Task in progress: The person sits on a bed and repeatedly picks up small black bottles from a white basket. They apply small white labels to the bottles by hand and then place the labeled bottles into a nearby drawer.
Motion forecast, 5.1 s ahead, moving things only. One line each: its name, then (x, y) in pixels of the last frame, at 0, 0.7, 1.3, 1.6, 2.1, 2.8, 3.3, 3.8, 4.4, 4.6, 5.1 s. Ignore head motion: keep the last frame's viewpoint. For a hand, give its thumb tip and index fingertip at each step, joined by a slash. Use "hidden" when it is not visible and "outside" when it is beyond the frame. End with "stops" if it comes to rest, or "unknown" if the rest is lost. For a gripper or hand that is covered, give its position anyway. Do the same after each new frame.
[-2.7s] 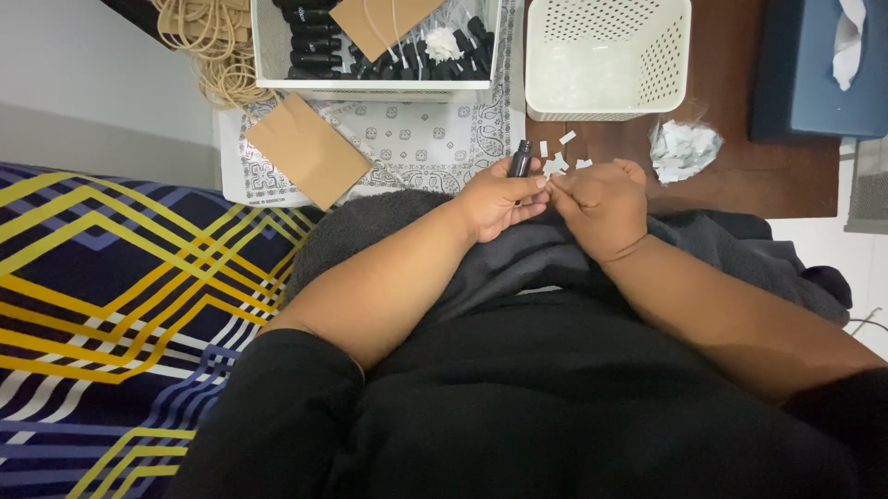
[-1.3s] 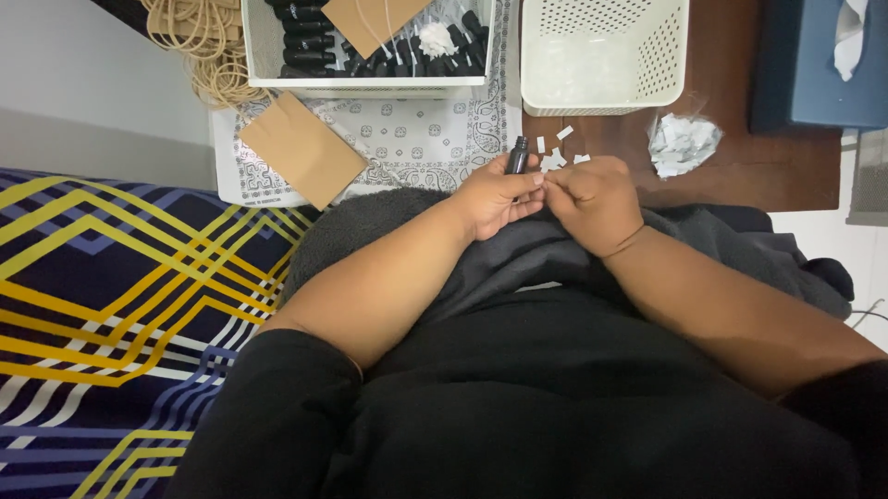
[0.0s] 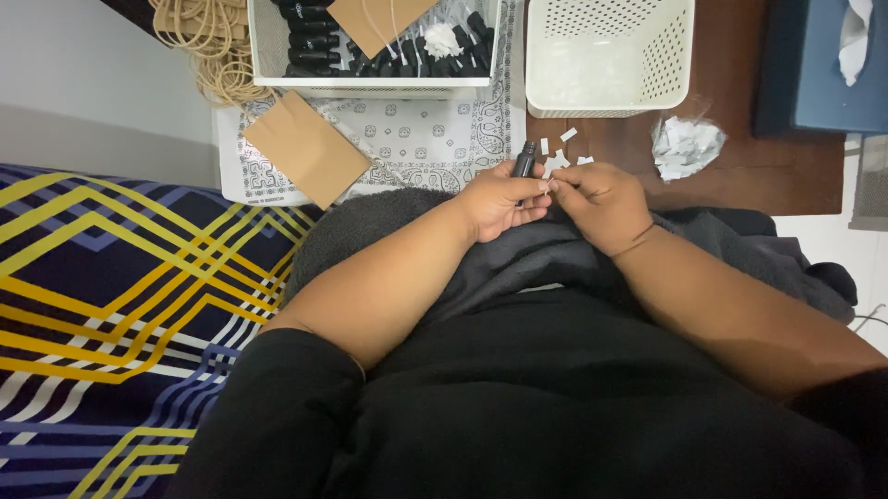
small black bottle: (523, 165) (522, 163) (521, 162) (522, 162) (525, 162) (520, 154) (553, 154) (569, 170) (577, 167) stops
small white label: (551, 183) (547, 184) (547, 183) (546, 183) (548, 188) (577, 186) (603, 172) (583, 180) (582, 181) stops
left hand: (548, 185)/(541, 171) (548, 183)/(540, 172) (548, 183)/(540, 171) (548, 182)/(539, 170) (551, 177)/(541, 169) (548, 159)/(539, 154) (560, 152)/(554, 138) (567, 175)/(570, 151) (577, 194)/(570, 152) (579, 196)/(567, 153) (582, 200)/(571, 163)
right hand: (552, 183)/(552, 172) (554, 182)/(554, 176) (554, 183)/(552, 175) (552, 184)/(553, 176) (549, 191)/(552, 191) (584, 191)/(586, 181) (608, 171)/(615, 170) (593, 180)/(597, 180) (590, 180)/(596, 181) stops

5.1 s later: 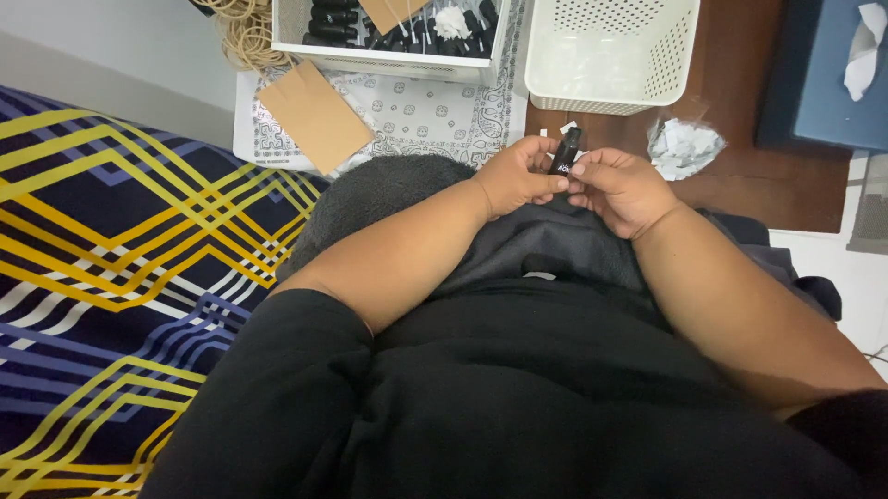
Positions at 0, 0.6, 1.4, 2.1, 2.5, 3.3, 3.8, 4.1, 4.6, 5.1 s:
small black bottle: (565, 155) (566, 151) (564, 155) (565, 154) (565, 153) (563, 153) (557, 156) (555, 160) (544, 184) (555, 188)
left hand: (567, 185)/(562, 149) (567, 183)/(561, 153) (558, 171)/(562, 152) (557, 168)/(560, 153) (557, 166)/(559, 154) (559, 164)/(561, 156) (553, 164)/(559, 155) (550, 166)/(555, 159) (546, 187)/(546, 186) (549, 194)/(554, 186)
right hand: (571, 168)/(578, 168) (574, 167)/(580, 166) (571, 165)/(578, 166) (573, 162)/(580, 163) (572, 162)/(578, 163) (568, 163)/(575, 164) (568, 160)/(571, 160) (556, 174)/(561, 166) (546, 201)/(554, 191) (557, 197)/(559, 196)

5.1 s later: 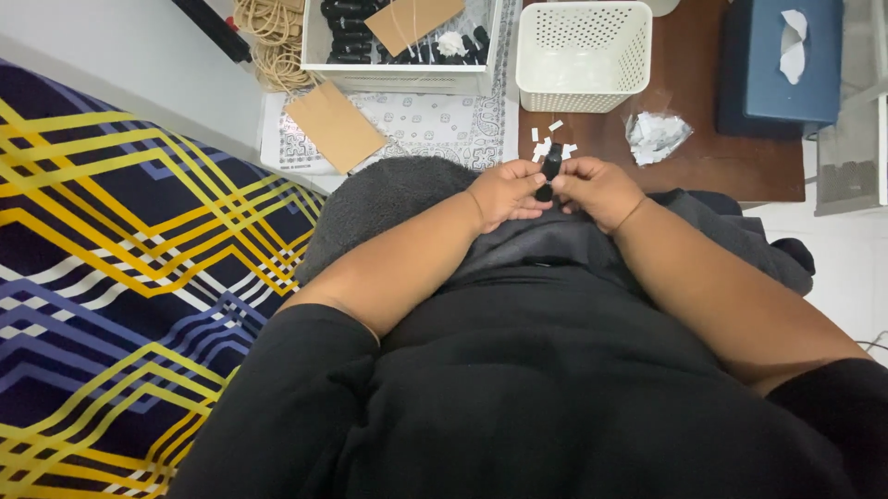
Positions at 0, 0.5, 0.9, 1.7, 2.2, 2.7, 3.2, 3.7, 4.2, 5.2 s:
small black bottle: (549, 172) (553, 177) (551, 179) (563, 176) outside outside hidden hidden hidden hidden
left hand: (545, 178)/(548, 174) (544, 180)/(549, 175) (548, 187)/(549, 184) (550, 186)/(553, 176) (479, 134)/(476, 139) (450, 98)/(448, 104) (351, 75)/(348, 64) (322, 68)/(320, 63) (316, 35)/(325, 21) outside
right hand: (552, 176)/(554, 178) (553, 183)/(560, 181) (554, 185)/(559, 184) (564, 184)/(570, 185) (875, 133)/outside outside outside unknown

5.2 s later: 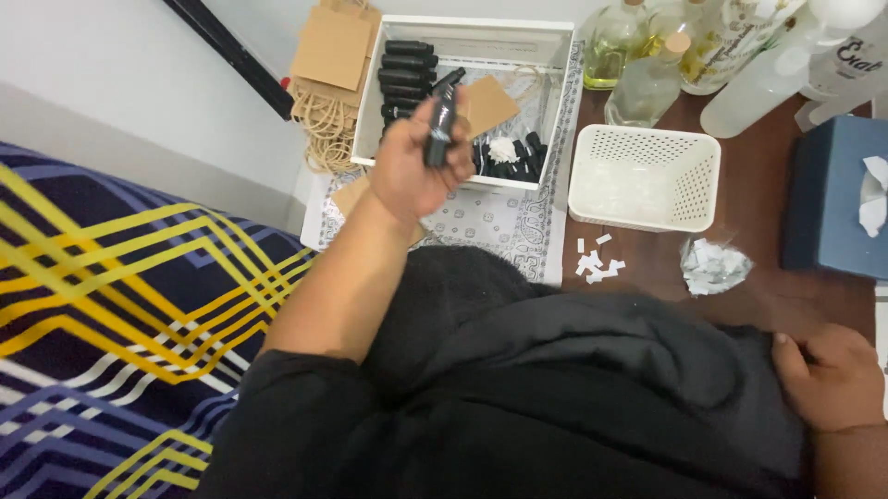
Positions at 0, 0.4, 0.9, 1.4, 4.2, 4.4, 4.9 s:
small black bottle: (440, 128) (619, 298) (641, 328) (621, 310) hidden hidden hidden
left hand: (435, 125)/(463, 100) (625, 310)/(638, 272) (643, 334)/(659, 300) (607, 307)/(616, 265) (371, 134)/(386, 130) (378, 135)/(388, 120) (389, 136)/(388, 110)
right hand: (781, 338)/(798, 353) (698, 360)/(680, 315) (642, 336)/(631, 339) (645, 296)/(613, 325) (818, 350)/(809, 341) (729, 330)/(724, 325) (738, 321)/(736, 323)

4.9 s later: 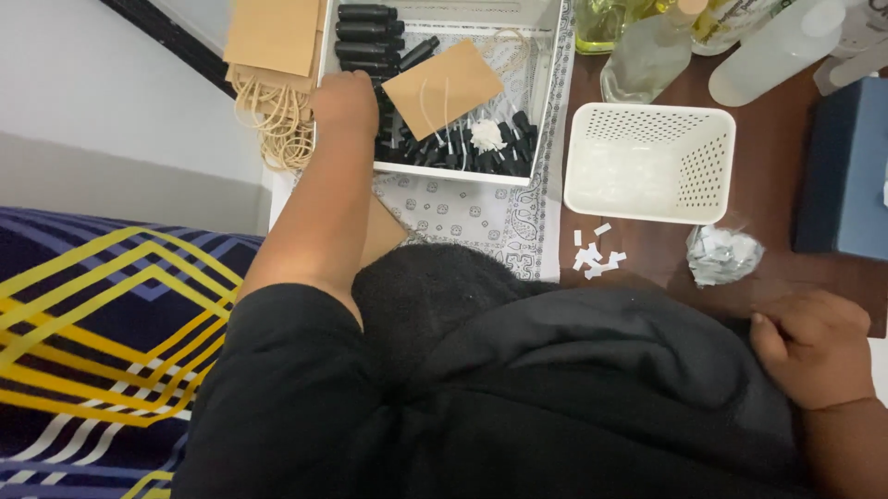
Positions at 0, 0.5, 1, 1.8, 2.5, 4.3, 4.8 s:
small black bottle: hidden (477, 198) (657, 430) (643, 409) (614, 377) hidden hidden
left hand: (360, 120)/(355, 88) (471, 205)/(498, 166) (649, 484)/(663, 421) (617, 410)/(630, 378) (595, 375)/(606, 358) (427, 206)/(444, 203) (427, 197)/(442, 195)
right hand: (760, 314)/(758, 315) (754, 315)/(747, 299) (665, 458)/(651, 385) (635, 449)/(642, 393) (613, 401)/(608, 389) unknown

